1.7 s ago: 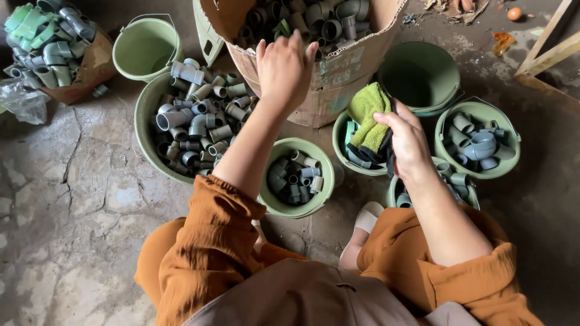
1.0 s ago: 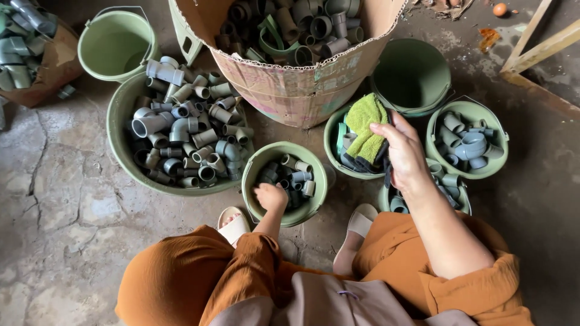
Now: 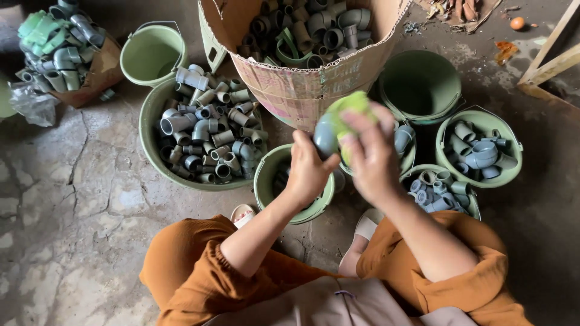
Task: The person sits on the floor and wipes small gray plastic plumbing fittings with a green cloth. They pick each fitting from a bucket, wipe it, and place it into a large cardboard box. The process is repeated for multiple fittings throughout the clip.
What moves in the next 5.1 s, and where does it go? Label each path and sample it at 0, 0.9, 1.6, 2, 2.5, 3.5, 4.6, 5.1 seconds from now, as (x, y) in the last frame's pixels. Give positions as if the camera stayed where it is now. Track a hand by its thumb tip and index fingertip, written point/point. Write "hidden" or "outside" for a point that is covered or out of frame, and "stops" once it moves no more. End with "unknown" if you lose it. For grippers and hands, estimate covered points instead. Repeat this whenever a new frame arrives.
green cloth with dark edge: (350, 118) (376, 159) (342, 131) (343, 136) (347, 128) (340, 162) (335, 151) (336, 161)
large blue-gray pipe elbow: (325, 136) (301, 135) (334, 170) (304, 145) (290, 131) (320, 144) (295, 129) (310, 62)
left hand: (334, 156)/(313, 142) (284, 128)/(307, 138) (333, 184)/(327, 150) (324, 157)/(316, 135) (272, 124)/(299, 116) (322, 151)/(297, 120) (310, 141)/(283, 116) (320, 63)/(291, 69)
right hand: (347, 136)/(346, 116) (393, 140)/(375, 143) (357, 138)/(345, 125) (333, 159)/(329, 145) (344, 146)/(342, 136) (346, 150)/(341, 130) (344, 165)/(329, 153) (348, 169)/(333, 155)

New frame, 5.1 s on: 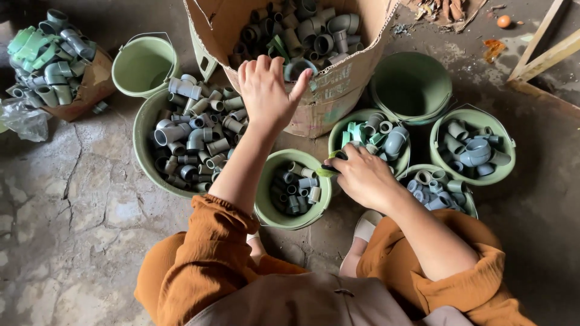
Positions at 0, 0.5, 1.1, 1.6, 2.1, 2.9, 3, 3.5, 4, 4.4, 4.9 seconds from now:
green cloth with dark edge: (331, 166) (337, 173) (337, 175) (342, 155) (323, 145) (316, 137) (314, 138) (317, 150) (316, 143) (317, 149) (312, 153)
large blue-gray pipe elbow: (300, 70) (284, 69) stops
small blue-gray pipe coupling: hidden hidden (291, 198) (303, 142) (320, 151) (304, 146) (304, 146) (302, 144) (301, 141) (311, 148) (303, 147)
left hand: (310, 71)/(281, 77) (293, 178)/(287, 174) (295, 198)/(289, 206) (304, 145)/(307, 147) (333, 160)/(330, 147) (305, 142)/(306, 133) (304, 142)/(310, 131) (296, 135)/(311, 139) (312, 147)/(300, 132) (319, 157)/(301, 144) (314, 150)/(299, 143)
right hand: (343, 174)/(327, 160) (348, 181)/(337, 175) (350, 184)/(339, 179) (349, 158)/(335, 143) (329, 141)/(318, 123) (316, 156)/(305, 135) (318, 157)/(301, 139) (331, 164)/(306, 160) (318, 158)/(314, 124) (330, 153)/(325, 137) (311, 160)/(311, 130)

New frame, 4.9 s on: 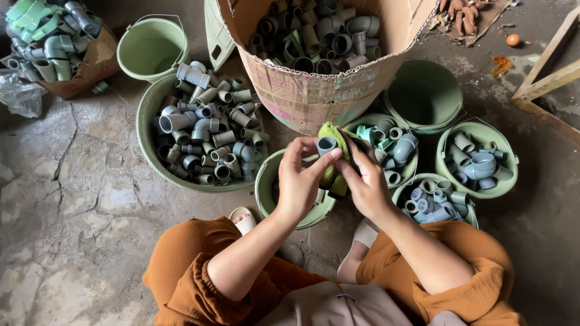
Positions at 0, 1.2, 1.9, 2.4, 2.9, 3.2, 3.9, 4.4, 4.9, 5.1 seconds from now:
green cloth with dark edge: (337, 152) (342, 153) (363, 135) (351, 145) (366, 145) (346, 150) (355, 148) (365, 147) (342, 129) (354, 123)
small blue-gray pipe coupling: (327, 146) (316, 138) (313, 137) (303, 108) (291, 74) hidden hidden hidden hidden hidden
left hand: (339, 149)/(322, 141) (312, 134)/(318, 136) (313, 151)/(318, 134) (344, 167)/(336, 151) (305, 74)/(296, 56) (308, 62)/(294, 32) (292, 178)/(291, 173) (299, 186)/(290, 173) (340, 141)/(331, 127) (341, 136)/(343, 125)
right hand: (335, 159)/(337, 129) (340, 166)/(340, 139) (364, 150)/(350, 143) (349, 165)/(340, 141) (346, 162)/(362, 124) (355, 165)/(340, 145) (363, 165)/(350, 143) (373, 164)/(358, 141) (348, 160)/(326, 142) (361, 136)/(349, 120)

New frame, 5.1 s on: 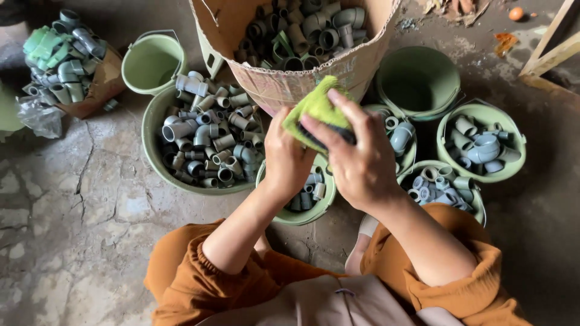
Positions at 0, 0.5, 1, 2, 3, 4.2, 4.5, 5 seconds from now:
green cloth with dark edge: (319, 116) (290, 125) (310, 118) (310, 124) (313, 133) (344, 130) (346, 131) (353, 133)
gray flanged pipe adapter: hidden hidden (296, 123) (286, 131) (289, 139) (270, 66) hidden hidden
left hand: (315, 129)/(314, 118) (312, 148)/(297, 127) (297, 143)/(289, 120) (306, 140)/(289, 123) (310, 142)/(297, 124) (280, 60)/(267, 50) (295, 80)/(277, 58) (323, 191)/(313, 197)
right hand: (329, 128)/(310, 113) (300, 148)/(282, 118) (311, 131)/(318, 95) (296, 149)/(308, 108) (304, 143)/(310, 117) (341, 142)/(335, 124) (349, 144)/(340, 124) (354, 146)/(345, 124)

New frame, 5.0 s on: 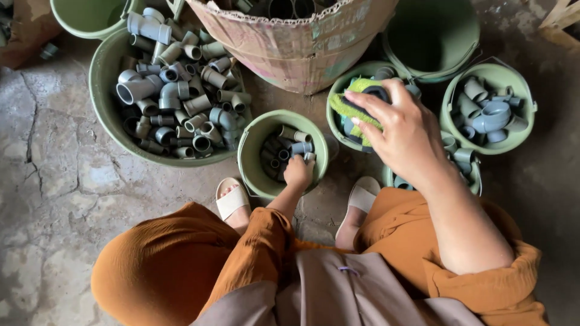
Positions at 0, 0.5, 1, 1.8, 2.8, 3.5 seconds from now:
green cloth with dark edge: (359, 104) (346, 104) (310, 107) (309, 119) (315, 126) (315, 120)
small beige-gray pipe coupling: (309, 158) (306, 105) (304, 120) hidden (289, 125) (291, 128)
left hand: (313, 158)/(301, 163) (311, 111)/(312, 113) (307, 134)/(297, 116) (309, 129)/(306, 111) (304, 134)/(293, 116) (299, 136)/(304, 112)
right hand: (359, 121)/(349, 92) (342, 110)/(339, 83) (323, 123)/(321, 98) (317, 126)/(300, 86) (311, 134)/(312, 106) (310, 139)/(308, 106)

